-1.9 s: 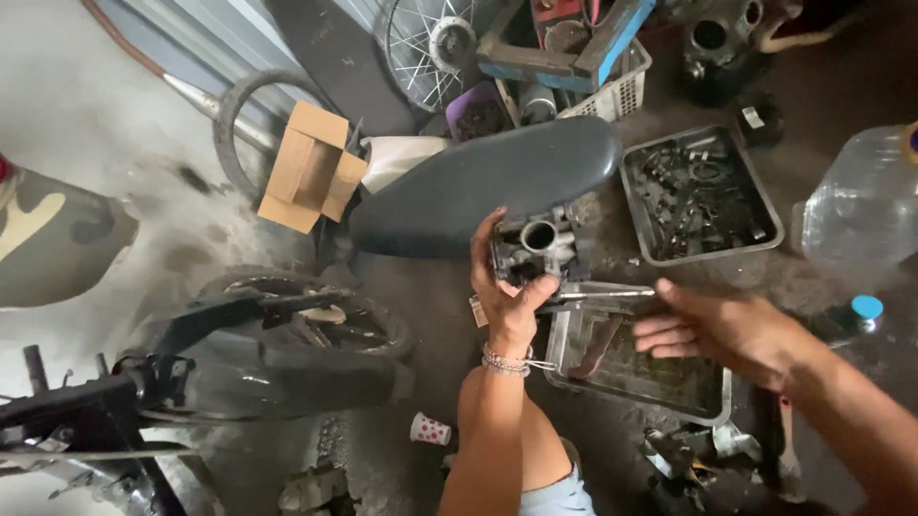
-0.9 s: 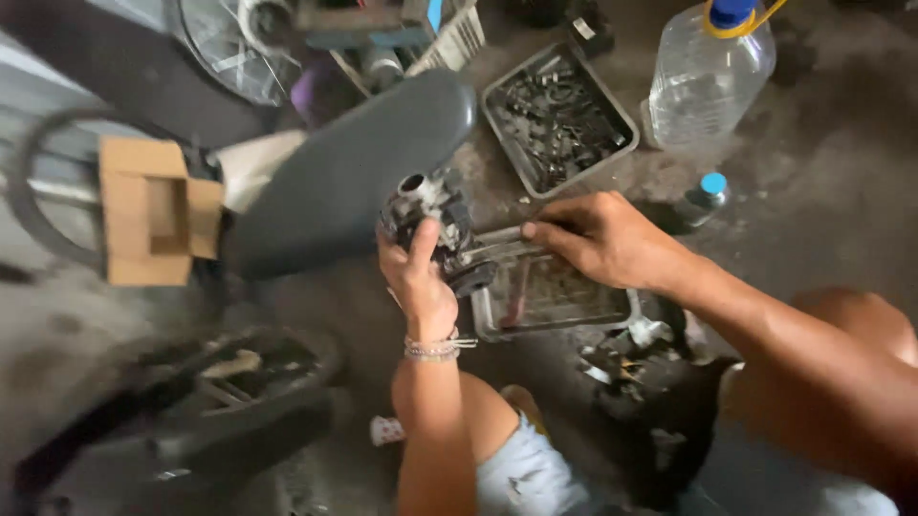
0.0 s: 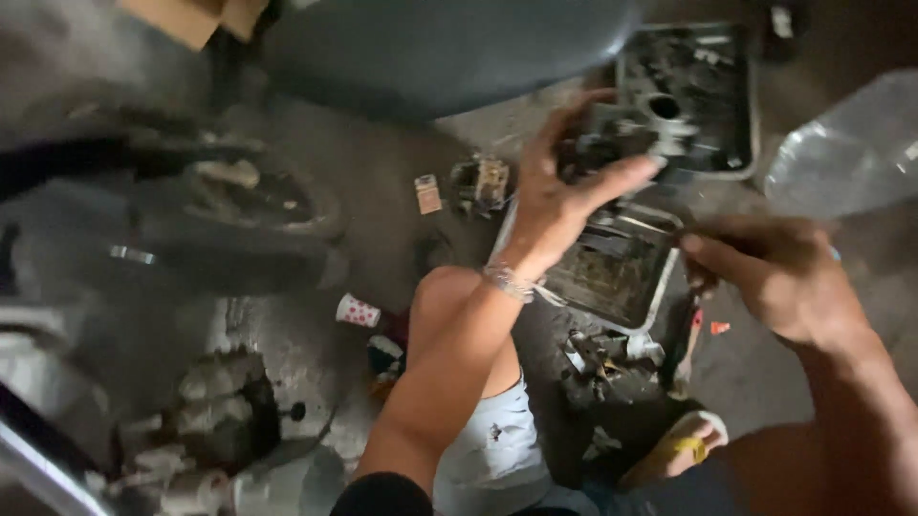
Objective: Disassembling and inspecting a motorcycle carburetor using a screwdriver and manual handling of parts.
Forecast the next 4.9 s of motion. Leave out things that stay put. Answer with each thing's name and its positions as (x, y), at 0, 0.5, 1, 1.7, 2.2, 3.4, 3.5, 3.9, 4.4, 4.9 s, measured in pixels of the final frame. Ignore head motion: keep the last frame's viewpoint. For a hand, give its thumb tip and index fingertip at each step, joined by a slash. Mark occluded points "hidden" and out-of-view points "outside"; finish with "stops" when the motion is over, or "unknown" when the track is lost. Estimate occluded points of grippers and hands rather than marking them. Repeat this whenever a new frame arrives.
metal carburetor with black intake flange: (631, 151) (660, 171) (625, 161) (649, 190) (654, 181) (655, 189) (664, 200) (650, 210) (663, 246) (647, 226)
screwdriver with dark handle: (674, 238) (682, 245) (670, 250) (656, 256) (636, 245) (667, 262) (668, 264) (670, 257) (641, 305) (633, 278)
left hand: (645, 179)/(616, 101) (682, 175)/(660, 98) (657, 205)/(629, 114) (669, 202)/(646, 138) (683, 195)/(649, 120) (679, 187)/(653, 132) (668, 193)/(670, 142) (673, 189)/(652, 162) (676, 252)/(679, 166) (665, 221)/(649, 178)
right hand: (694, 250)/(681, 242) (713, 249)/(669, 244) (674, 261)/(664, 242) (677, 273)/(659, 261) (650, 264)/(645, 259) (698, 270)/(671, 280) (686, 273)/(665, 280) (693, 288)/(667, 257) (655, 317)/(628, 312) (652, 301)/(630, 278)

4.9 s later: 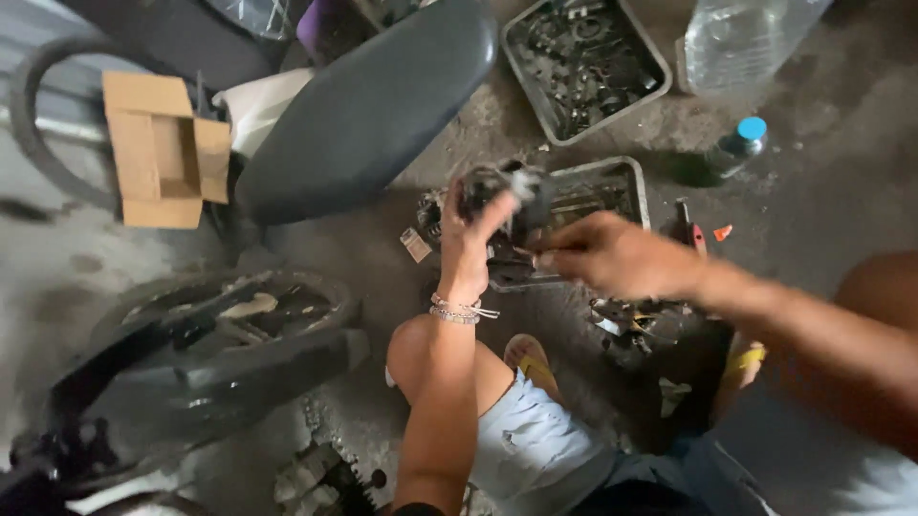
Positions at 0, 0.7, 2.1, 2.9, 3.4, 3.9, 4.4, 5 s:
metal carburetor with black intake flange: (505, 211) (513, 209) (485, 195) (493, 197) (491, 194) (481, 188) (493, 184) (510, 167)
screwdriver with dark handle: (534, 254) (544, 257) (552, 219) hidden hidden hidden hidden hidden
left hand: (506, 202)/(493, 172) (513, 209)/(493, 167) (421, 184)/(458, 173) (446, 182)/(444, 183) (459, 156)/(444, 167) (439, 145)/(421, 168) (460, 168)/(432, 144) (500, 176)/(477, 151)
right hand: (554, 266)/(536, 254) (556, 260)/(549, 268) (511, 254)/(531, 198) (506, 261)/(523, 202) (506, 256)/(531, 207) (497, 254)/(518, 210) (525, 243)/(534, 177) (527, 214)/(561, 174)

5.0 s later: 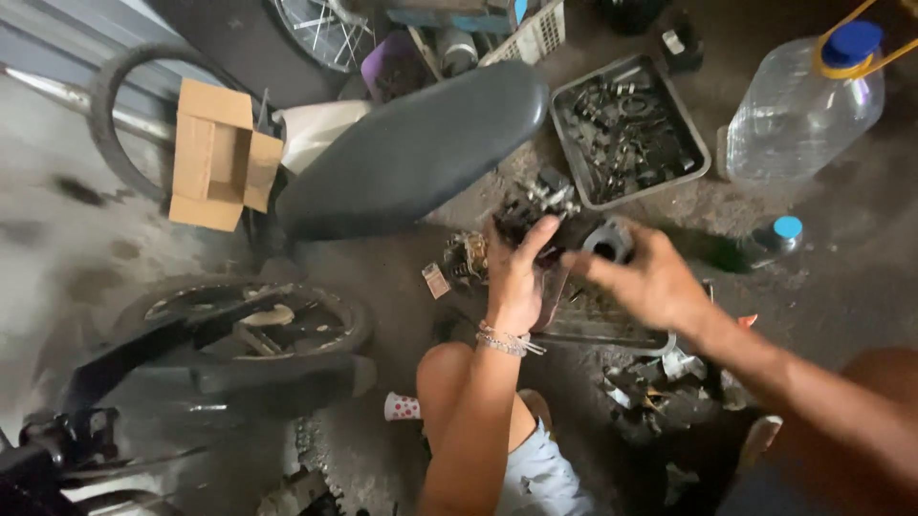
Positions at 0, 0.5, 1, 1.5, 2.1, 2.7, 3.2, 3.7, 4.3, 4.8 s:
metal carburetor with black intake flange: (556, 221) (550, 239) (567, 241) (573, 246) (576, 250) (580, 261) (579, 256) (570, 253) (556, 248) (556, 253)
screwdriver with dark handle: hidden hidden (655, 238) (655, 242) (653, 251) (653, 276) (647, 276) (658, 260) (645, 262) (651, 268)
left hand: (548, 229)/(526, 202) (516, 232)/(538, 232) (534, 247)/(539, 200) (539, 250)/(548, 202) (541, 256)/(550, 203) (549, 266)/(556, 203) (562, 268)/(558, 203) (555, 261)/(553, 207) (552, 260)/(542, 193) (559, 279)/(519, 180)
right hand: (571, 269)/(603, 232) (674, 242)/(647, 217) (648, 259)/(637, 233) (643, 260)/(633, 237) (643, 258)/(633, 242) (656, 289)/(634, 281) (671, 284)/(625, 275) (663, 258)/(679, 252) (800, 241)/(787, 263) (684, 255)/(659, 291)

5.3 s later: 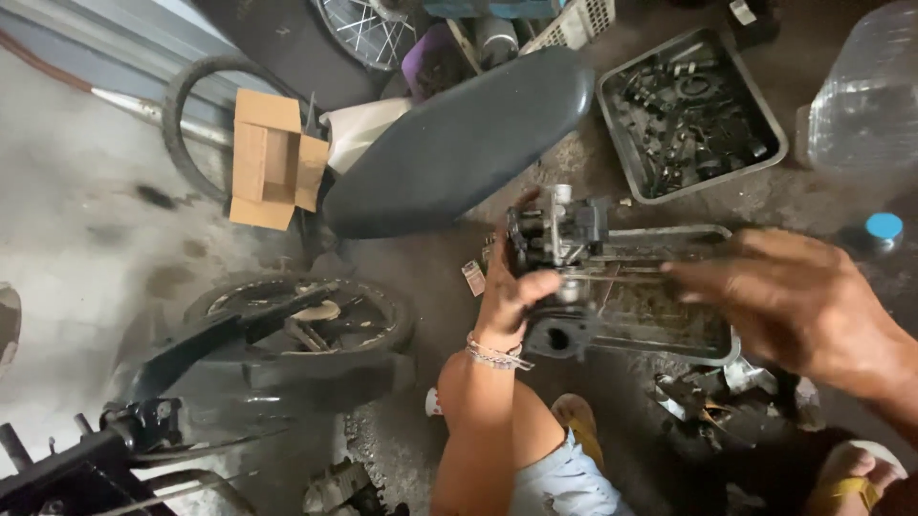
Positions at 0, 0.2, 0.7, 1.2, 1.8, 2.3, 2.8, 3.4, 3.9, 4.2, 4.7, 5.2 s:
metal carburetor with black intake flange: (556, 264) (557, 259) (566, 263) (572, 259) (577, 268) (557, 262) (555, 266) (545, 259) (526, 270) (530, 267) (516, 272) (522, 283)
screwdriver with dark handle: (657, 271) (663, 266) (667, 285) (667, 293) (659, 275) (653, 277) (669, 277) (655, 254) (661, 298) (673, 281) (661, 296) (658, 329)
left hand: (553, 285)/(538, 190) (553, 278)/(535, 196) (571, 293)/(534, 191) (574, 291)/(543, 187) (564, 265)/(569, 224) (536, 267)/(542, 215) (534, 267)/(545, 221) (531, 264)/(529, 221) (538, 312)/(481, 208) (536, 306)/(491, 205) (522, 307)/(474, 211) (523, 319)/(482, 211)
right hand: (725, 296)/(685, 262) (705, 286)/(682, 268) (721, 279)/(641, 250) (690, 290)/(660, 335) (678, 296)/(662, 282) (685, 318)/(670, 301) (706, 313)/(692, 273) (698, 274)/(683, 233) (710, 294)/(691, 291) (727, 288)/(732, 282) (730, 304)/(702, 288) (700, 355)/(682, 342)

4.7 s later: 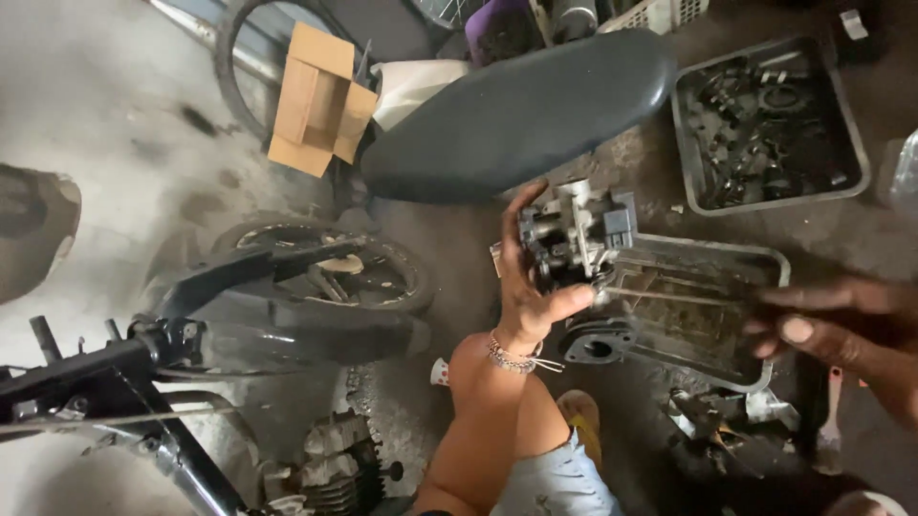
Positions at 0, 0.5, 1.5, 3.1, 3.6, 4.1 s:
metal carburetor with black intake flange: (579, 258) (586, 271) (594, 269) (799, 354) (578, 259) (614, 267)
screwdriver with dark handle: (714, 302) (711, 338) (699, 326) hidden hidden hidden
left hand: (582, 296)/(541, 186) (582, 310)/(551, 188) (587, 309)/(566, 185) (798, 284)/(791, 241) (569, 306)/(625, 211) (583, 299)/(614, 217)
right hand: (794, 322)/(761, 300) (756, 371)/(736, 355) (738, 321)/(720, 295) unknown

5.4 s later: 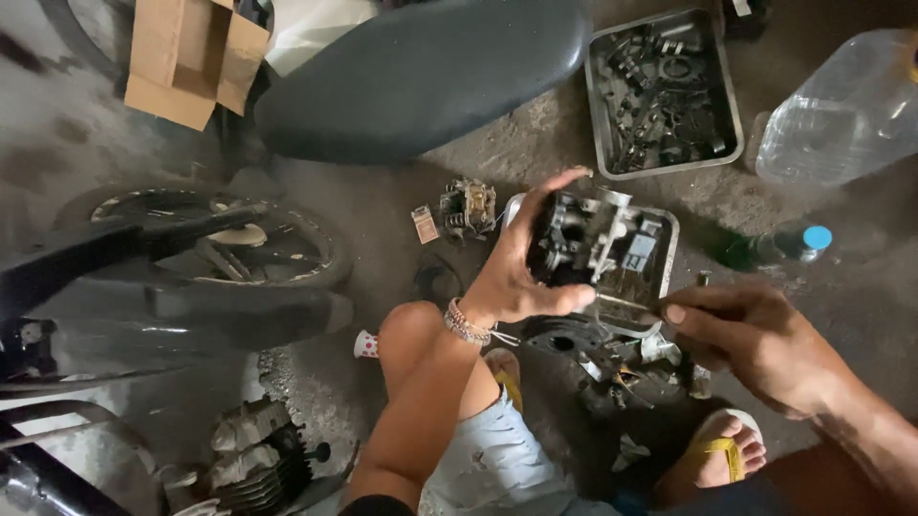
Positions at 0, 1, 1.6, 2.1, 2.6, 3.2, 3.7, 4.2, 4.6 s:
metal carburetor with black intake flange: (591, 258) (588, 279) (601, 325) (602, 340) (599, 316) (600, 307) (612, 300) (615, 286) (609, 282)
screwdriver with dark handle: (657, 310) (656, 302) (649, 347) (657, 328) (669, 318) (656, 310) (667, 300) (669, 294) (674, 263)
left hand: (580, 301)/(585, 171) (595, 301)/(589, 221) (595, 348)/(622, 271) (604, 318)/(611, 309) (599, 340)/(605, 242) (596, 319)/(599, 232) (604, 291)/(605, 269) (620, 298)/(606, 237) (601, 273)/(598, 232)
right hand: (675, 318)/(661, 334) (672, 322)/(650, 297) (657, 357)/(636, 346) (661, 349)/(639, 329) (707, 349)/(659, 314) (667, 320)/(657, 328) (671, 313)/(650, 302) (674, 309)/(655, 306) (706, 271)/(674, 259)

